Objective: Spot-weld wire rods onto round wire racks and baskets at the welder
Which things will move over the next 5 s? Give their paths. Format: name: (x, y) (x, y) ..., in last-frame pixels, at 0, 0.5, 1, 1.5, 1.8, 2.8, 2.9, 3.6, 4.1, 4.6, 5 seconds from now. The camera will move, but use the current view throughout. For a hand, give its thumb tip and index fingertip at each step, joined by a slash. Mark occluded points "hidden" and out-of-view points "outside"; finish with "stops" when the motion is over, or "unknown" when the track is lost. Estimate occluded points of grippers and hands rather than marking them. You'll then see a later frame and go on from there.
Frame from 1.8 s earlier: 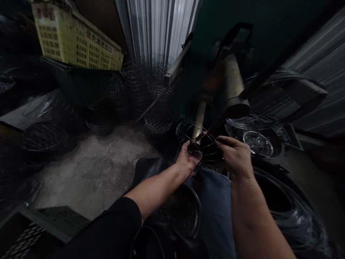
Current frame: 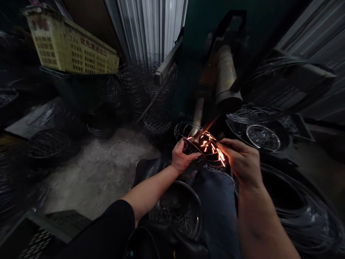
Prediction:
left hand: (200, 153)/(188, 139) (199, 150)/(189, 142) (196, 148)/(189, 143) (195, 149)/(190, 144) (193, 147)/(188, 145) (188, 144)/(187, 147) (188, 143)/(187, 147) (187, 144)/(186, 146) (187, 144)/(187, 149) (184, 144)/(189, 152) (180, 142)/(189, 148)
right hand: (217, 144)/(219, 143) (216, 145)/(220, 144) (214, 140)/(218, 140) (222, 145)/(223, 139) (211, 136)/(214, 136) (206, 134)/(209, 132) (206, 133)/(210, 132) (203, 131)/(207, 132) (218, 143)/(221, 140) (223, 149)/(225, 145) (207, 135)/(211, 134)

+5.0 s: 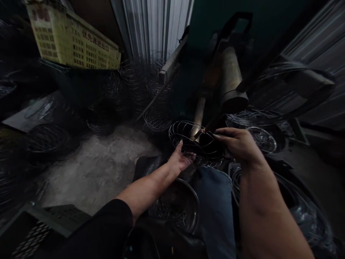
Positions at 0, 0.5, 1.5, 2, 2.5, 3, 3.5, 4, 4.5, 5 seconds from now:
round wire rack: (196, 141) (198, 142) (197, 140) (197, 141) (197, 142) (195, 142) (197, 142) (198, 144) (198, 144) (193, 150)
left hand: (181, 140)/(189, 147) (199, 160)/(193, 144) (196, 152)/(186, 138) (198, 153)/(188, 140) (198, 152)/(188, 144) (196, 150)/(187, 144) (194, 147)/(188, 144) (194, 148)/(189, 146) (193, 147)/(188, 146) (182, 150)/(183, 150)
right hand: (209, 135)/(212, 134) (223, 157)/(226, 153) (213, 141)/(216, 140) (212, 138)/(214, 137) (219, 145)/(220, 142) (218, 145)/(218, 142) (219, 144)/(220, 141) (216, 140)/(218, 139) (210, 138)/(211, 137) (226, 163)/(229, 159)

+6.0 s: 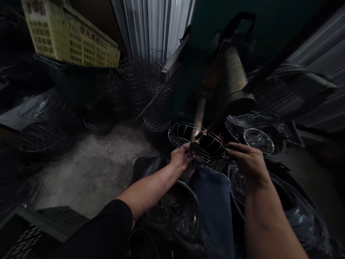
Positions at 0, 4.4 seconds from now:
left hand: (189, 143)/(188, 145) (139, 180)/(133, 151)
right hand: (223, 149)/(226, 144) outside

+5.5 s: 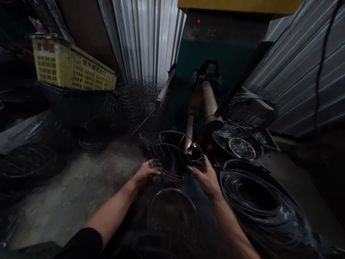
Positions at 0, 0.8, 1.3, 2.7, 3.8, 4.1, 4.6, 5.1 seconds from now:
round wire rack: (175, 153) (170, 154) (181, 151) (194, 145) (193, 142) (193, 141) (190, 143) (187, 140)
short wire rod: hidden hidden hidden hidden (211, 208) (210, 209) (212, 193) (195, 154)
left hand: (160, 173)/(157, 160) (156, 166)/(153, 160) (169, 157)/(166, 156) (177, 145)/(171, 144) (175, 142)/(169, 145) (173, 142)/(168, 144) (172, 143)/(166, 143) (170, 140)/(165, 139)
right hand: (190, 165)/(199, 153) (191, 154)/(190, 157) (193, 147)/(198, 149) (176, 212)/(175, 207) (207, 206)/(213, 207) (208, 207)/(213, 212) (210, 192)/(209, 190) (196, 156)/(195, 155)

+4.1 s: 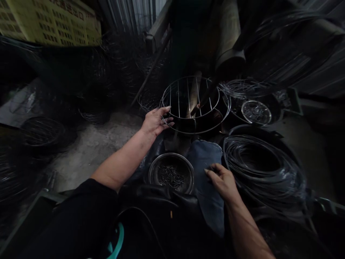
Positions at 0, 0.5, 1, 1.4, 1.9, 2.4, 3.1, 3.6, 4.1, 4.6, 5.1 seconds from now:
round wire rack: (195, 104) (191, 106) (187, 103) (188, 102) (187, 97) (188, 97) (186, 99) (188, 99) (189, 96) stops
short wire rod: (207, 170) (211, 158) (196, 119) (198, 121) (197, 117) (198, 115) (195, 116) (193, 117) (194, 115) (195, 113) (192, 117)
left hand: (171, 107)/(166, 110) (169, 107)/(163, 109) (166, 104)/(161, 103) (166, 101)/(161, 100) (167, 97)/(162, 95) (167, 94)/(161, 95) (168, 97)/(160, 96) (170, 98)/(163, 99) (171, 96)/(164, 96) stops
right hand: (205, 169)/(209, 173) (209, 157)/(208, 155) (197, 121)/(196, 120) (197, 123)/(199, 124) (196, 119)/(199, 119) (198, 115)/(200, 115) (198, 120)/(198, 116) (193, 120)/(194, 120) (195, 116)/(196, 117) (196, 114)/(196, 114) (196, 118)/(196, 118)

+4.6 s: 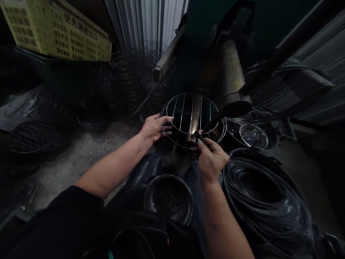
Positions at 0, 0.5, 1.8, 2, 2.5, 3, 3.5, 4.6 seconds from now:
short wire rod: hidden hidden hidden hidden (211, 195) (215, 209) (213, 221) (194, 144)
right hand: (199, 140)/(199, 139) (198, 144)/(198, 142) (170, 191)/(167, 188) (166, 199)/(163, 199) (208, 198)/(206, 194) (218, 215)/(216, 210) (211, 218)/(214, 211) (195, 146)/(194, 144)

